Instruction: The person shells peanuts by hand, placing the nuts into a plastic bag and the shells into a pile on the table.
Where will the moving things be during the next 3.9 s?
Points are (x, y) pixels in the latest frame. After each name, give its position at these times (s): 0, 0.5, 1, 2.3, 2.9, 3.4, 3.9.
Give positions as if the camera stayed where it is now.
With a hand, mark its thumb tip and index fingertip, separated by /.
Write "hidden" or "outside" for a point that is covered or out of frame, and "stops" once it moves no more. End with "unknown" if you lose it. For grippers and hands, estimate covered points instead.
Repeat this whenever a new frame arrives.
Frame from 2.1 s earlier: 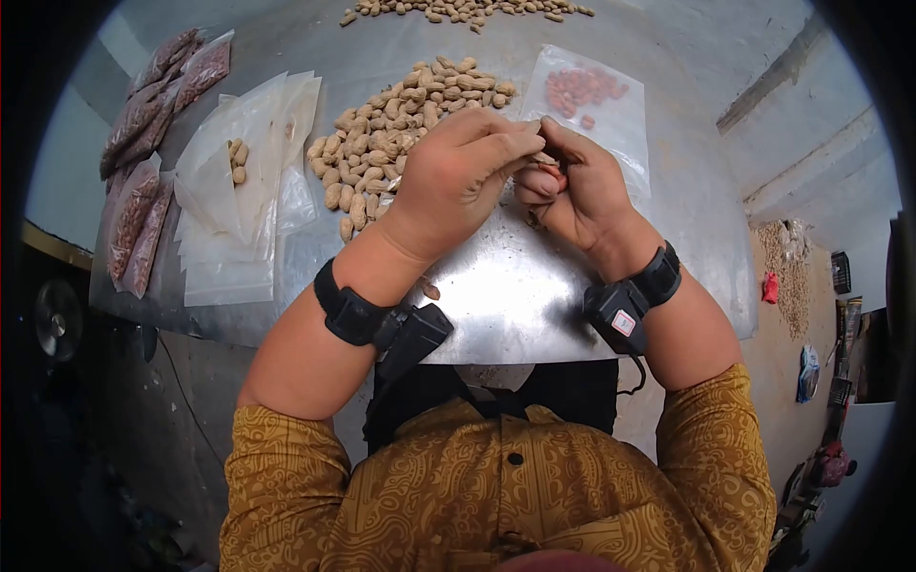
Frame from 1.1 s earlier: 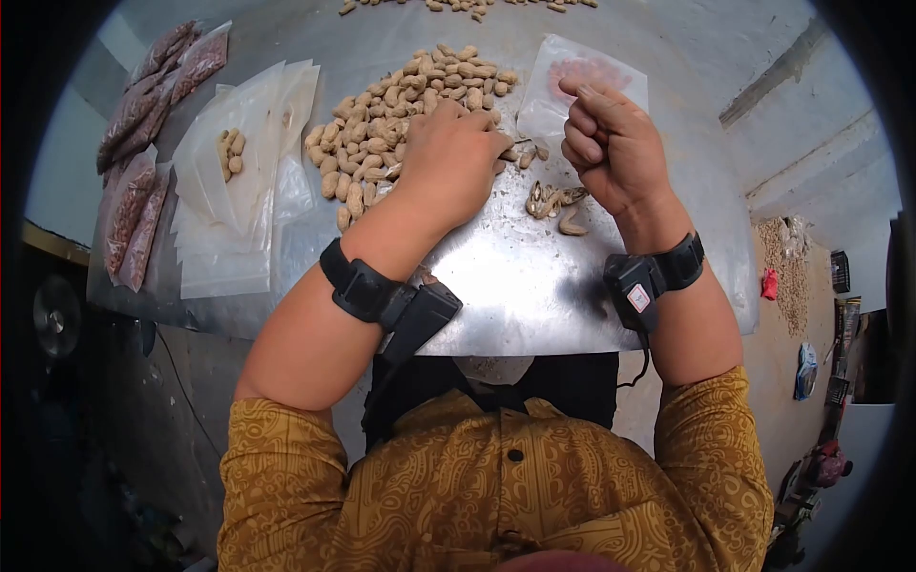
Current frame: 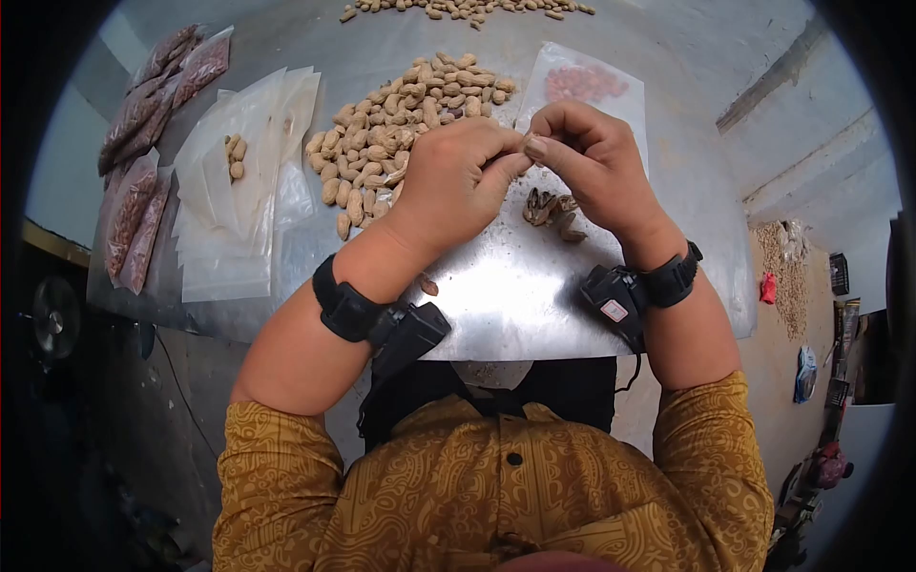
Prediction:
peanut pod: (524, 144) (520, 117) (534, 136) hidden hidden hidden hidden
peanut pod: hidden hidden hidden (505, 130) (516, 135) (521, 122) (532, 128)
left hand: (524, 161)/(521, 152) (516, 135)/(518, 127) (525, 144)/(539, 121) (502, 143)/(498, 128) (516, 153)/(510, 148) (520, 137)/(524, 142) (522, 140)/(534, 119)
right hand: (534, 144)/(535, 145) (542, 121)/(536, 115) (547, 121)/(531, 119) (541, 117)/(532, 112) (523, 136)/(521, 140) (537, 123)/(526, 123) (551, 117)/(532, 117)

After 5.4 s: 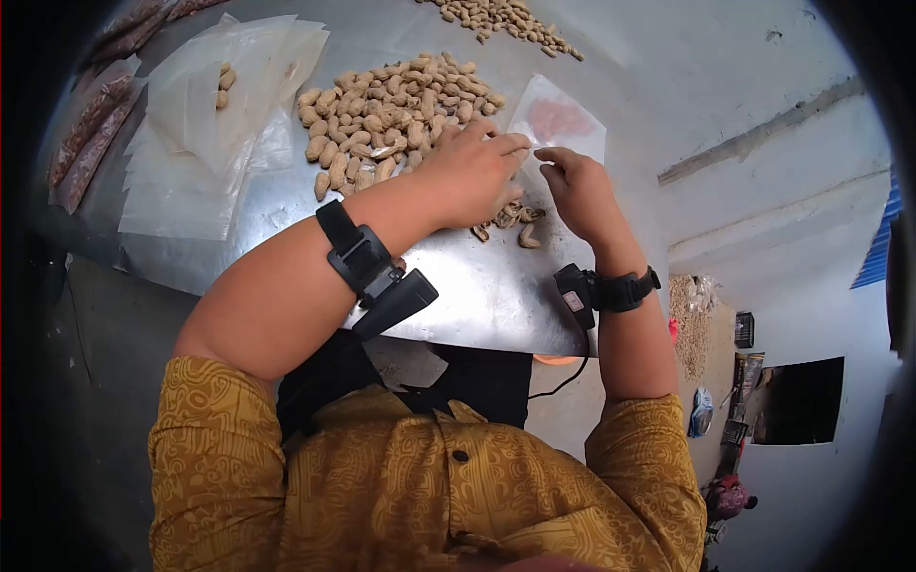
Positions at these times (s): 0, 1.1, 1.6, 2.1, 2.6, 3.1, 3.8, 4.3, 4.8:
clear plastic bag of peanut kernels: (560, 129) (616, 134) stops
peanut pod: hidden hidden hidden hidden hidden (504, 113) (517, 138) stops
left hand: (509, 192)/(520, 151) (491, 167)/(499, 145) (468, 153)/(467, 128) (452, 138)/(454, 132) (474, 110)/(488, 97) (510, 123)/(511, 114) (517, 137)/(512, 142) (514, 128)/(517, 127) (512, 132)/(516, 136)
right hand: (549, 167)/(541, 153) (558, 157)/(549, 160) (549, 157)/(544, 145) (470, 279)/(451, 306) (437, 321)/(423, 349) (568, 154)/(566, 141) (512, 155)/(515, 119) (519, 146)/(523, 130) (521, 148)/(531, 141)

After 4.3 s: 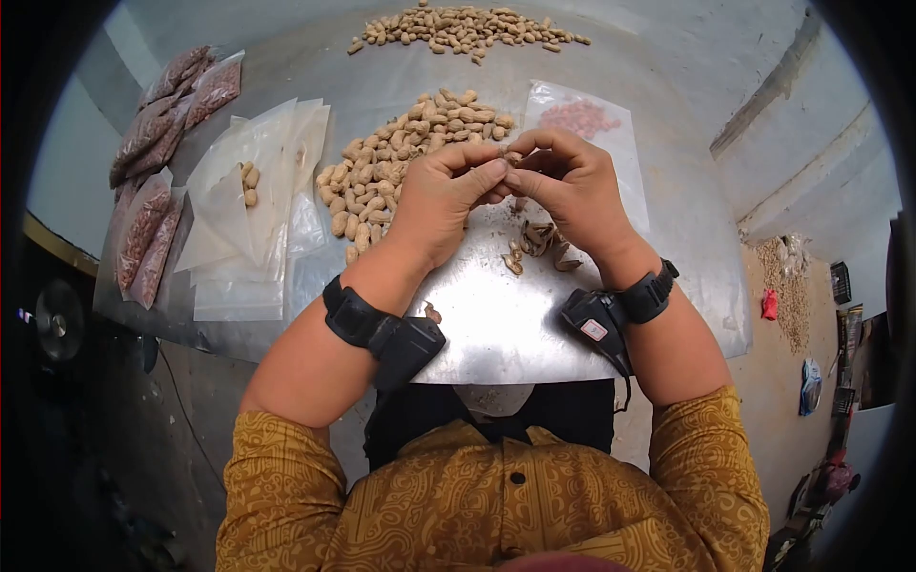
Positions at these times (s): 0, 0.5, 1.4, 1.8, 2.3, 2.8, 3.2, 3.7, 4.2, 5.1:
peanut pod: (511, 159) (509, 161) (518, 168) (515, 159) (509, 159) (512, 161) (505, 172) (470, 186) hidden hidden
left hand: (498, 158)/(505, 154) (498, 163)/(508, 163) (506, 176)/(520, 160) (498, 169)/(507, 152) (500, 168)/(502, 150) (502, 171)/(500, 149) (494, 175)/(497, 170) (508, 180)/(508, 163) (505, 191)/(523, 169) (493, 168)/(493, 156)
right hand: (510, 175)/(511, 156) (511, 177)/(520, 166) (541, 137)/(505, 164) (539, 153)/(520, 159) (520, 160)/(510, 159) (516, 168)/(510, 160) (539, 159)/(532, 139) (585, 128)/(527, 128) (571, 130)/(501, 132) (541, 140)/(532, 153)

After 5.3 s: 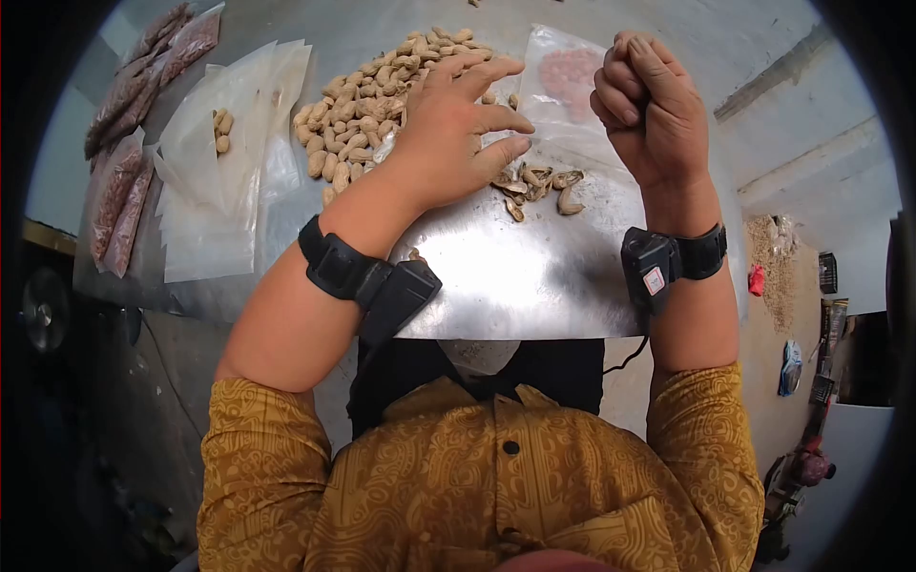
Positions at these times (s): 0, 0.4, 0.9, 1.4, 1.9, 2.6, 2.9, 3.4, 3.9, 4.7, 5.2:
clear plastic bag of peanut kernels: (570, 94) (570, 94) (565, 84) (595, 76) stops
peanut pod: hidden hidden hidden hidden hidden hidden hidden (514, 61) (506, 94) (507, 105) (524, 122)
peanut pod: hidden hidden hidden hidden hidden (441, 64) (403, 49) (439, 76) (459, 98) (460, 101) (472, 112)
left hand: (516, 143)/(522, 130) (522, 156)/(534, 130) (532, 152)/(554, 103) (436, 123)/(440, 88) (445, 128)/(446, 114) (441, 73)/(433, 59) (412, 45)/(417, 40) (481, 73)/(478, 56) (505, 93)/(500, 87) (499, 90)/(505, 100) (513, 115)/(529, 93)
right hand: (634, 48)/(617, 57) (587, 169)/(569, 174) (587, 124)/(559, 115) (555, 146)/(547, 144) (559, 115)/(552, 100) (479, 55)/(467, 46) (456, 76)/(445, 69) (524, 67)/(520, 46) (509, 108)/(503, 83) (519, 103)/(509, 77) (530, 102)/(505, 83)

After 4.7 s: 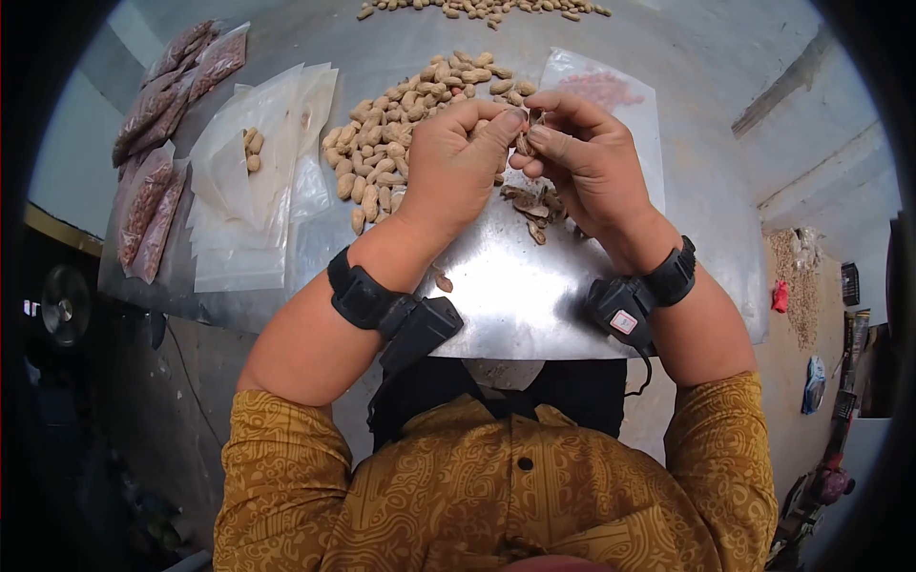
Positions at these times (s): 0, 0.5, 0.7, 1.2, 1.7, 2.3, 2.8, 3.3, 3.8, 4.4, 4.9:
peanut pod: (525, 132) (542, 148) (547, 146) hidden hidden hidden hidden hidden hidden hidden hidden
peanut pod: (481, 129) (493, 139) (498, 144) (510, 155) (524, 116) (525, 130) (533, 120) (543, 114) (546, 130) (525, 152) hidden
left hand: (517, 117)/(524, 127) (531, 142)/(545, 119) (531, 151)/(541, 126) (494, 95)/(505, 75) (525, 128)/(527, 107) (529, 151)/(523, 147) (534, 139)/(534, 135) (540, 131)/(544, 121) (541, 148)/(547, 128) (519, 142)/(525, 152) (541, 193)/(549, 167)
right hand: (537, 130)/(527, 104) (548, 127)/(524, 109) (555, 133)/(533, 116) (513, 160)/(500, 150) (542, 117)/(533, 111) (530, 131)/(522, 135) (543, 118)/(531, 116) (561, 113)/(540, 105) (553, 128)/(537, 126) (559, 157)/(543, 159) (599, 190)/(578, 185)

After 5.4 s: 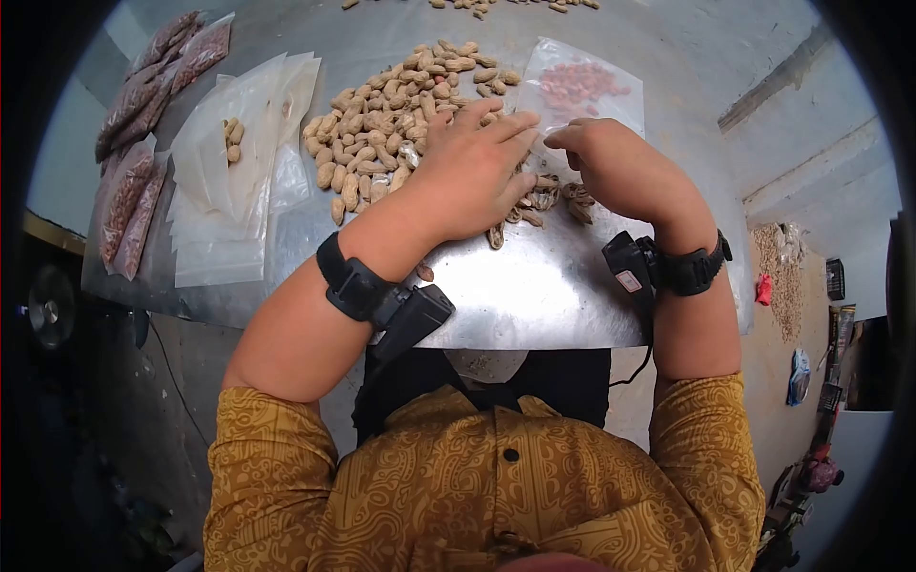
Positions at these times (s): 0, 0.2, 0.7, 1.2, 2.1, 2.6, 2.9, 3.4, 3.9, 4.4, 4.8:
clear plastic bag of peanut kernels: (582, 96) (578, 87) (565, 87) (583, 88) (583, 88) (583, 88) (583, 88) (583, 88) (583, 88) (583, 88) (571, 86)
peanut pod: hidden hidden hidden hidden (526, 104) (514, 107) (516, 114) (521, 100) (516, 109) (541, 190) hidden
handful of red peanut kernels: hidden (567, 136) (550, 117) hidden hidden hidden hidden hidden hidden hidden (565, 125)
left hand: (520, 175)/(532, 134) (527, 169)/(537, 121) (502, 135)/(518, 97) (433, 117)/(431, 101) (511, 113)/(511, 91) (514, 118)/(508, 104) (509, 112)/(503, 109) (501, 101)/(501, 90) (514, 120)/(518, 91) (521, 190)/(526, 174) (485, 134)/(479, 115)
right hand: (587, 161)/(557, 144) (592, 135)/(561, 119) (570, 140)/(560, 132) (538, 170)/(529, 158) (531, 114)/(520, 92) (519, 127)/(510, 121) (516, 128)/(507, 127) (532, 100)/(512, 104) (533, 106)/(506, 106) (593, 189)/(572, 198) (596, 129)/(570, 118)

